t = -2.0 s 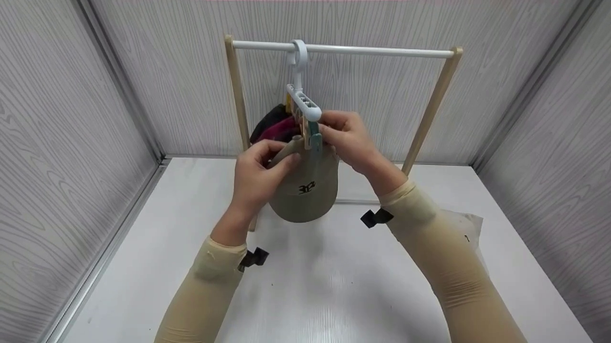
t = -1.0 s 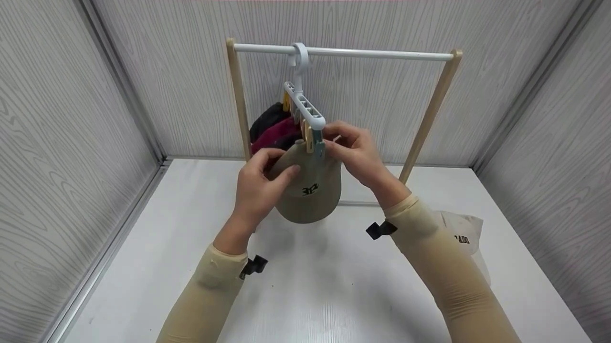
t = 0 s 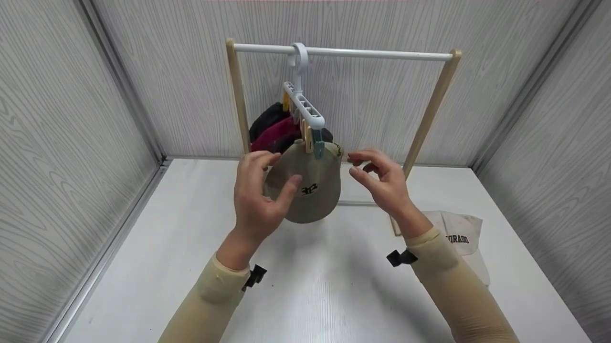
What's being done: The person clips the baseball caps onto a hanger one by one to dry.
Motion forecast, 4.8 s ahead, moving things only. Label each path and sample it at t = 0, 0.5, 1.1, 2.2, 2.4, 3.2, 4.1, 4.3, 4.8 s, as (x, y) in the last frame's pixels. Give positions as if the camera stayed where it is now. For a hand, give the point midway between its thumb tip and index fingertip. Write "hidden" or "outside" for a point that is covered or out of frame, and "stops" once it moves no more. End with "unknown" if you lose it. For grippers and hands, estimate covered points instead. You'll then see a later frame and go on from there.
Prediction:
cream COLORADO baseball cap: (457, 242) (457, 242) (457, 242) (457, 242) (457, 242) (457, 242) (422, 240) (420, 242) (414, 246)
left hand: (286, 163) (318, 197) (348, 215) (388, 247) (393, 250) (394, 245) (393, 243) stops
right hand: (347, 160) (364, 175) (384, 188) (435, 200) (439, 202) (446, 208) (450, 213) (451, 215) (451, 222)

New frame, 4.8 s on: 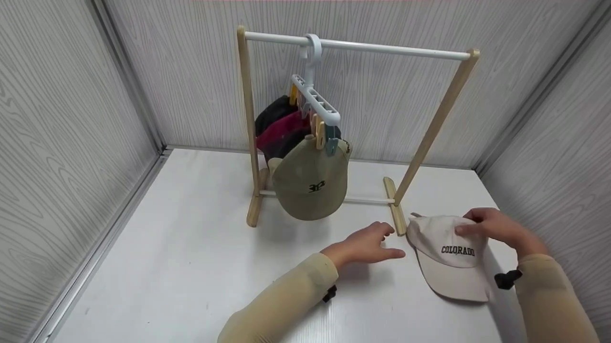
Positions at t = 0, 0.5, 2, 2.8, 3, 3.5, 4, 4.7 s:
cream COLORADO baseball cap: (450, 255) (445, 255) (412, 253) (382, 248) (378, 249) (367, 250) (355, 249) (341, 245)
left hand: (395, 239) (393, 234) (391, 213) (377, 209) (375, 207) (367, 200) (353, 192) (336, 183)
right hand: (455, 224) (456, 218) (423, 214) (399, 206) (395, 205) (384, 200) (368, 194) (347, 186)

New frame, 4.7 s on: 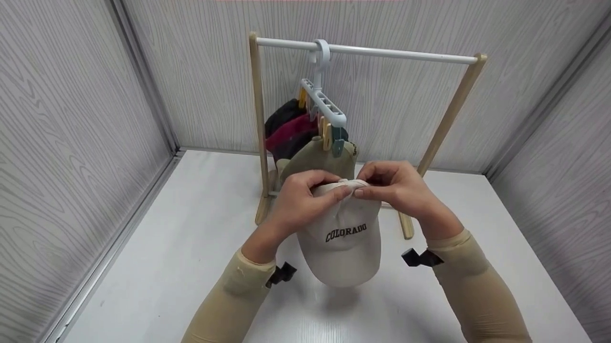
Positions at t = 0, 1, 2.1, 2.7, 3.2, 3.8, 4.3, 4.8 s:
cream COLORADO baseball cap: (341, 234) (328, 223) (323, 217) (320, 211) (318, 211) (320, 212) (322, 212) (326, 211)
left hand: (342, 184) (326, 167) (324, 163) (323, 161) (321, 161) (320, 162) (322, 161) (321, 153)
right hand: (353, 187) (336, 172) (334, 147) (327, 138) (326, 134) (322, 130) stops

